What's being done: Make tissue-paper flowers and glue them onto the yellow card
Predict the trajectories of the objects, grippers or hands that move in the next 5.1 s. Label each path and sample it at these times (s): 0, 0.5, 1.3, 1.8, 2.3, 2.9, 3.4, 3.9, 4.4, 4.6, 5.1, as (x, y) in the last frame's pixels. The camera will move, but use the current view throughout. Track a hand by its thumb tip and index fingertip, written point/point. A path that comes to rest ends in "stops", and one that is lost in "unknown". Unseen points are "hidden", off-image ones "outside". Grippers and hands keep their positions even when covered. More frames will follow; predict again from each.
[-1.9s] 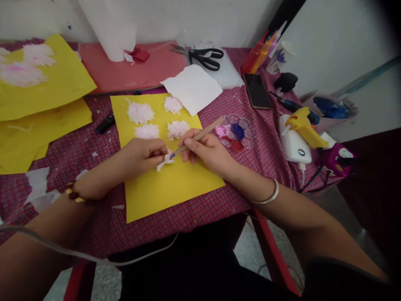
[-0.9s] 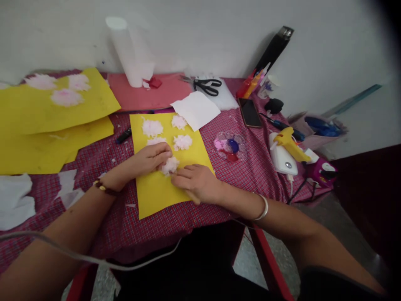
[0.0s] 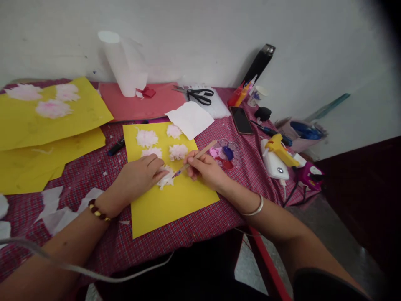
wooden-handled paintbrush: (195, 158) (188, 171) (192, 166) (190, 165) (192, 163) (192, 161) (185, 158) (183, 162) (180, 169) (174, 173) (184, 168)
left hand: (167, 172)/(161, 170) (166, 169)/(159, 171) (168, 191)/(166, 175) (168, 191)/(166, 175) (166, 181)/(169, 178) (150, 198)/(154, 196) (149, 179)/(159, 168) (146, 176)/(150, 171) (145, 173)/(151, 173) stops
right hand: (186, 158)/(185, 164) (176, 178)/(172, 180) (178, 170)/(178, 174) (178, 168)/(177, 175) (181, 165)/(182, 172) (179, 167)/(179, 172) (181, 160)/(174, 159) (176, 165)/(172, 166) (170, 172)/(167, 178) (166, 177)/(161, 181) (170, 177)/(172, 184)

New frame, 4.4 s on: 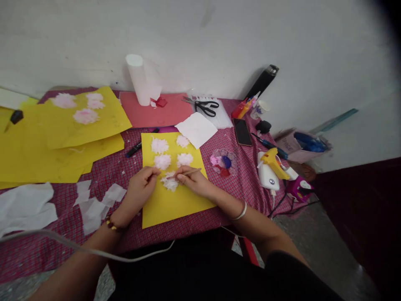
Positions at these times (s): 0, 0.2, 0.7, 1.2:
wooden-handled paintbrush: (184, 174) (179, 178) (188, 174) (217, 156)
left hand: (155, 175)/(160, 175) (156, 175)/(161, 175) (156, 176)/(161, 176) (158, 176)/(159, 183)
right hand: (176, 176)/(173, 181) (173, 180)/(168, 183) (176, 181)/(177, 186) (212, 156)/(207, 156)

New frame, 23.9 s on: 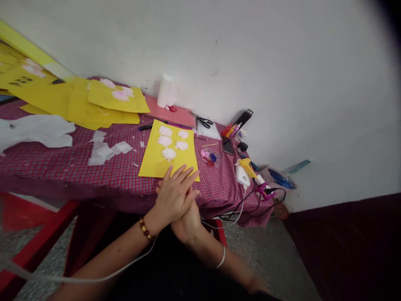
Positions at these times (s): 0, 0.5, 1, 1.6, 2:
left hand: (197, 191)/(199, 174) (199, 182)/(204, 181) (212, 174)/(214, 172) (222, 166)/(209, 172) (191, 129)/(189, 137)
right hand: (186, 185)/(170, 180) (191, 180)/(181, 179) unknown

